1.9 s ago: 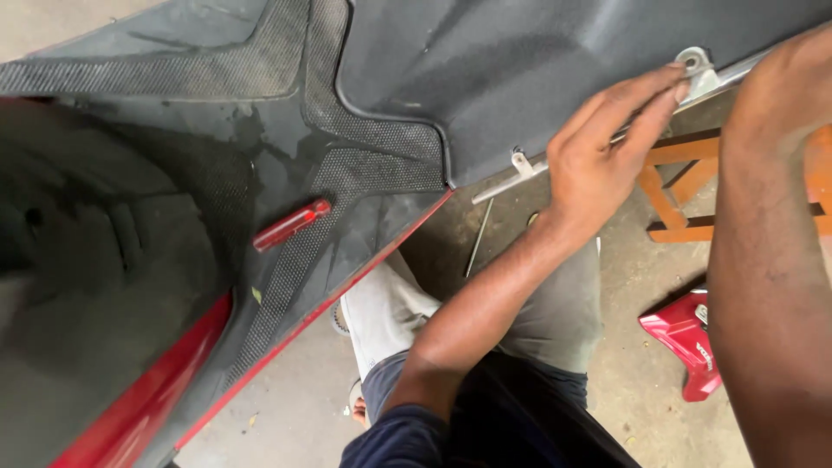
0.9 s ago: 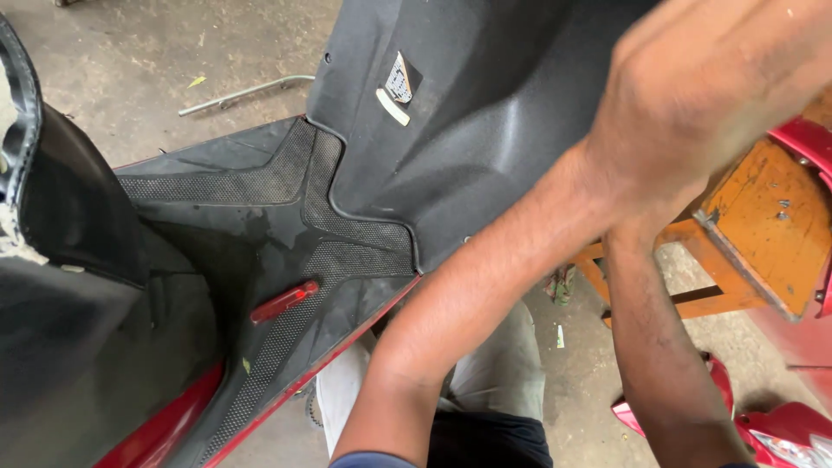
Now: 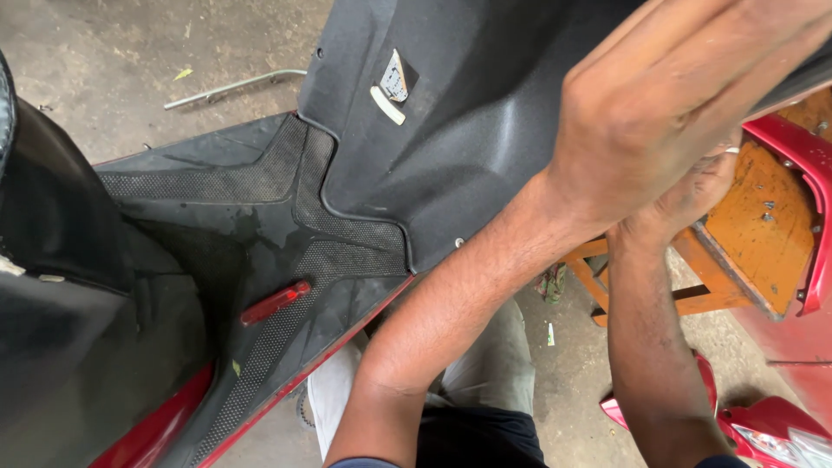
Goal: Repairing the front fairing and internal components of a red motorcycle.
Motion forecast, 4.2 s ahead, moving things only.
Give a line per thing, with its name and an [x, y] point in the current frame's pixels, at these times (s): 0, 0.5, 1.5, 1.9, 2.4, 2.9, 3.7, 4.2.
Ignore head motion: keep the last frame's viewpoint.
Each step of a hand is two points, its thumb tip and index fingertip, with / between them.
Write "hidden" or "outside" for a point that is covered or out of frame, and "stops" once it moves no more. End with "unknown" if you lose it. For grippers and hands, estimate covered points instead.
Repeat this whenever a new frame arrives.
chrome guard rail with mounting tabs: [790, 100] [806, 80] [751, 106] [734, 121] [694, 147] [679, 167] [626, 198] [582, 218]
left hand: [740, 80]/[758, 42] [739, 77]/[751, 35] [716, 72]/[808, 9] [758, 31]/outside [763, 19]/outside [781, 25]/outside [619, 71]/[575, 59] [638, 133]/[609, 114]
right hand: [689, 124]/[696, 110] [661, 129]/[670, 125] [699, 155]/[692, 103] [696, 160]/[694, 96] [686, 149]/[693, 95] [676, 144]/[691, 90] unknown

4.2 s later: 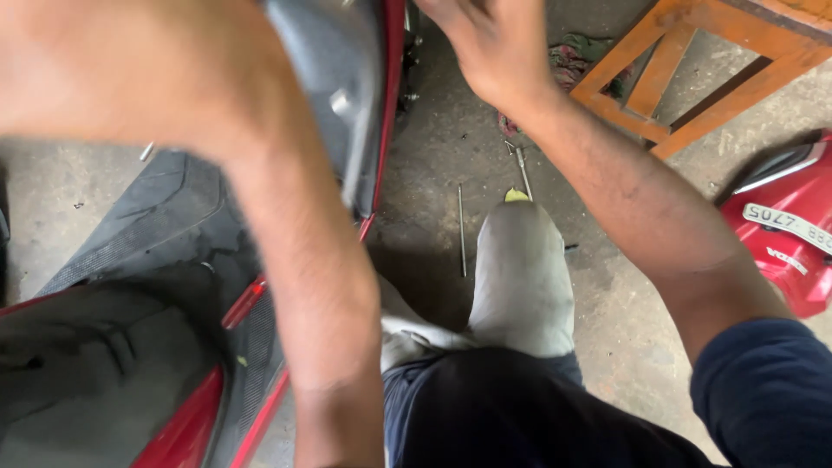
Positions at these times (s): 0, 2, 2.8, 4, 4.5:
chrome guard rail with mounting tabs: [367, 117] hidden [459, 20] outside outside
right hand: outside [389, 113]/[411, 80] [438, 110]/[454, 86] [357, 89]/[357, 63] [374, 95]/[360, 63]

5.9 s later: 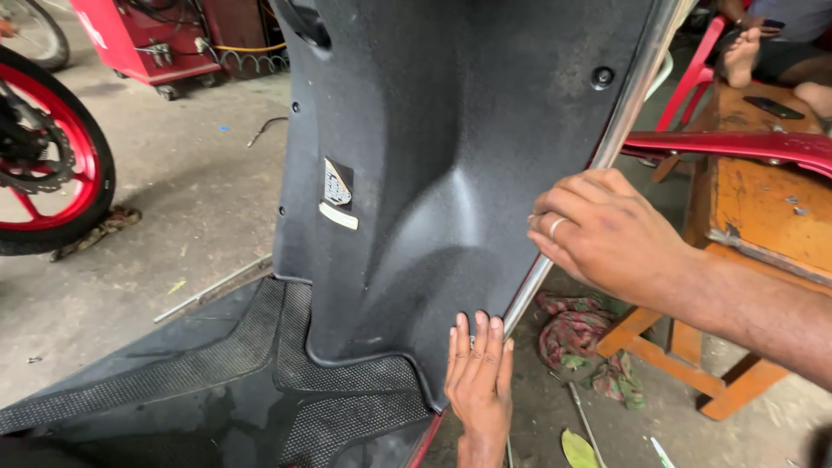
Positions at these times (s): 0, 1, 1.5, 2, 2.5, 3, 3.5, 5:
chrome guard rail with mounting tabs: [602, 161] [616, 148] [561, 258] [537, 260] [560, 235] [586, 221] [590, 213] [587, 219]
left hand: [508, 344]/[496, 319] [511, 342]/[498, 317] [517, 340]/[504, 319] [510, 336]/[498, 314] [511, 342]/[468, 333] [506, 352]/[489, 337] [502, 357]/[491, 348] [499, 345]/[477, 358]
right hand: [531, 245]/[541, 228] [529, 239]/[549, 214] [549, 246]/[576, 229] [594, 276]/[595, 281] [551, 372]/[555, 373] [547, 352]/[545, 340] [506, 357]/[487, 338] [496, 357]/[480, 338]

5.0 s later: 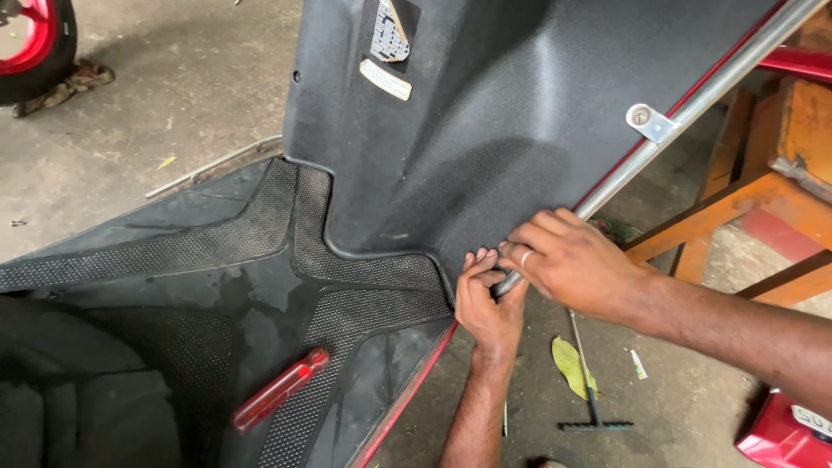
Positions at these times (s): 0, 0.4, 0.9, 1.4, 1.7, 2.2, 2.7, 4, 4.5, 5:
chrome guard rail with mounting tabs: [667, 134] [671, 131] [670, 135] [673, 129] [671, 136] [527, 278] [517, 263] stops
red screwdriver handle: [279, 390] [279, 390] [279, 390] [279, 390] [279, 390] [279, 390] [279, 390] [279, 390] [284, 427] [584, 370]
steel screwdriver shaft: [506, 413] [506, 413] [506, 413] [506, 413] [506, 413] [506, 413] [506, 413] [484, 418] [486, 447] [480, 370]
small silver screw: hidden hidden [515, 243] hidden hidden hidden hidden hidden [496, 264] [496, 264]
left hand: [524, 265]/[499, 277] [522, 264]/[502, 275] [528, 263]/[504, 275] [524, 262]/[503, 273] [529, 262]/[505, 273] [520, 276]/[499, 270] [512, 329]/[500, 324] [476, 397]/[470, 388] [446, 412]/[449, 396] [449, 351]/[456, 341]
right hand: [522, 278]/[508, 257] [526, 278]/[511, 255] [520, 273]/[522, 256] [519, 271]/[518, 249] [519, 270]/[524, 249] [527, 264]/[539, 250] [535, 271]/[533, 268] [505, 355]/[504, 339] [310, 418]/[285, 395] [589, 368]/[575, 351]

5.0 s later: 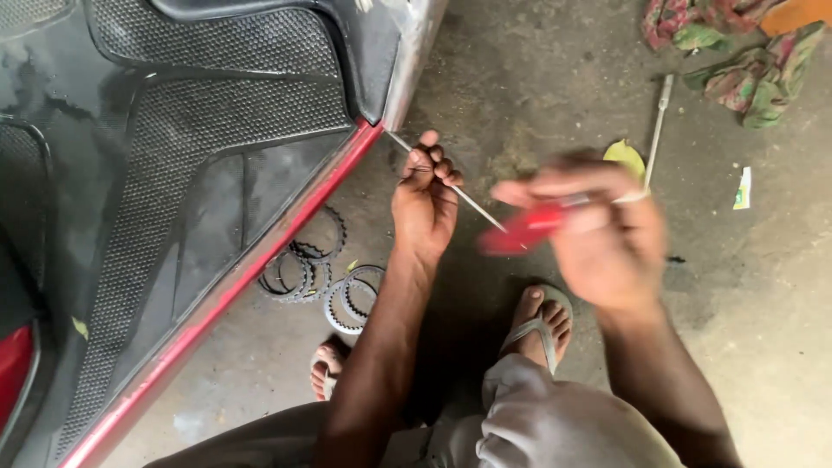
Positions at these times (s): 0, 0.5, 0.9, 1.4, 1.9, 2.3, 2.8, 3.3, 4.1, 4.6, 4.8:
red screwdriver handle: [530, 226] [579, 265] [574, 258] [566, 243] [544, 232] [551, 214] [559, 194] stops
steel screwdriver shaft: [446, 182] [499, 166] [525, 172] [504, 161] [487, 141] [462, 164] [516, 122] stops
small dark screw: hidden hidden hidden [420, 115] [396, 107] hidden hidden hidden hidden [420, 96] [429, 94]
left hand: [426, 150]/[441, 137] [469, 142]/[482, 123] [513, 164]/[529, 151] [409, 123]/[412, 112] [386, 123]/[391, 111] [354, 125]/[356, 110] [324, 161]/[351, 137] [336, 145]/[366, 122] [388, 109]/[375, 78] [401, 109]/[411, 95] [411, 104]/[420, 93]
right hand: [550, 220]/[540, 189] [558, 265]/[553, 240] [553, 255]/[549, 230] [543, 245]/[537, 213] [516, 232]/[508, 203] [511, 219]/[504, 197] [402, 31]/[388, 35] [403, 13]/[393, 28] [422, 7]/[412, 6] [493, 189]/[498, 166] [491, 177]/[497, 167]

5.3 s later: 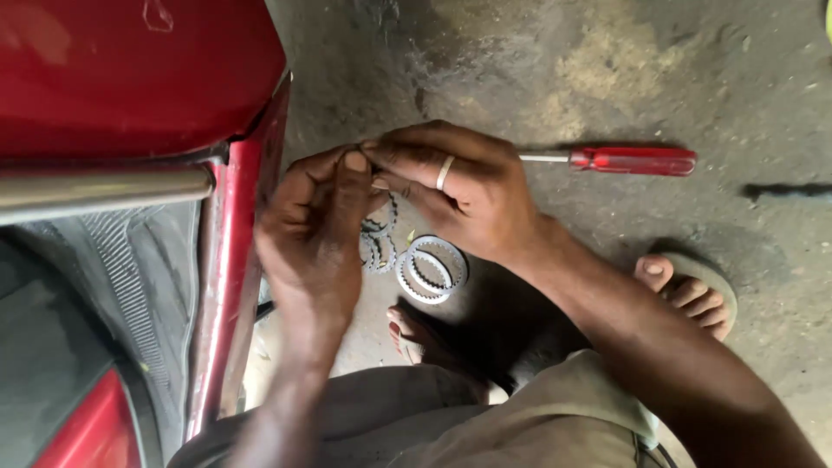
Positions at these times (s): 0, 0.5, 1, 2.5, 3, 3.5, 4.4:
red screwdriver handle: [633, 160] [633, 160] [633, 160] [633, 160] [601, 157] [522, 271] [511, 271]
steel screwdriver shaft: [536, 157] [536, 157] [536, 157] [536, 157] [513, 146] [397, 208] [383, 210]
small dark screw: [360, 148] [293, 150] [303, 141] hidden [329, 137] [329, 137] [320, 132]
right hand: [387, 176]/[376, 153] [307, 175]/[299, 143] [303, 156]/[295, 127] [298, 117]/[286, 183] [635, 171]/[659, 169] [513, 299]/[514, 250] [511, 297]/[502, 249]

